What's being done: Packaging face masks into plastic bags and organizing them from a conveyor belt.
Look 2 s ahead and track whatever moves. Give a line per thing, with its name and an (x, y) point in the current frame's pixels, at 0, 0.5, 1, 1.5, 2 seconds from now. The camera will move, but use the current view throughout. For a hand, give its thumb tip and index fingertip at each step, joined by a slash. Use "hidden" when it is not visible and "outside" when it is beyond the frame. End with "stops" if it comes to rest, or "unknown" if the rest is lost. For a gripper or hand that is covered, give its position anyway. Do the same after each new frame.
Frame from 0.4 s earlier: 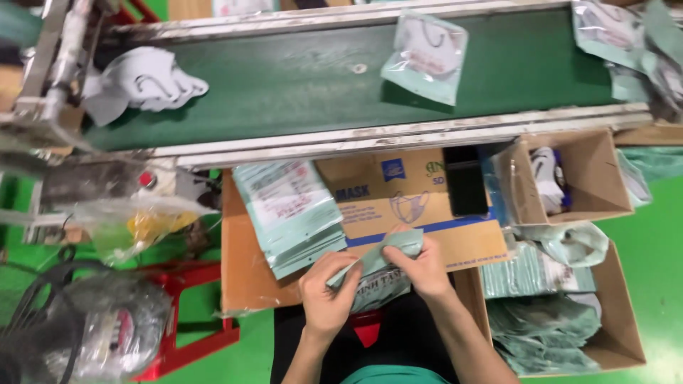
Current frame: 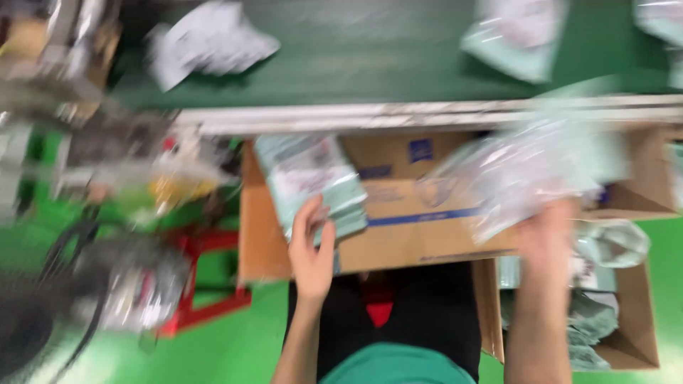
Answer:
white face mask: (171, 59) (171, 59) (160, 53) (221, 163) (184, 166)
bunch of white face masks: (224, 41) (224, 41) (224, 41) (207, 29) (267, 138)
left hand: (327, 225)/(316, 201) (282, 186)/(245, 171) (267, 194)/(260, 175) (253, 181)/(259, 171) (279, 180)/(245, 148)
right hand: (539, 196)/(528, 181) (325, 179)/(330, 141) (215, 77)/(211, 74) (252, 80)/(226, 63) (313, 145)/(294, 142)

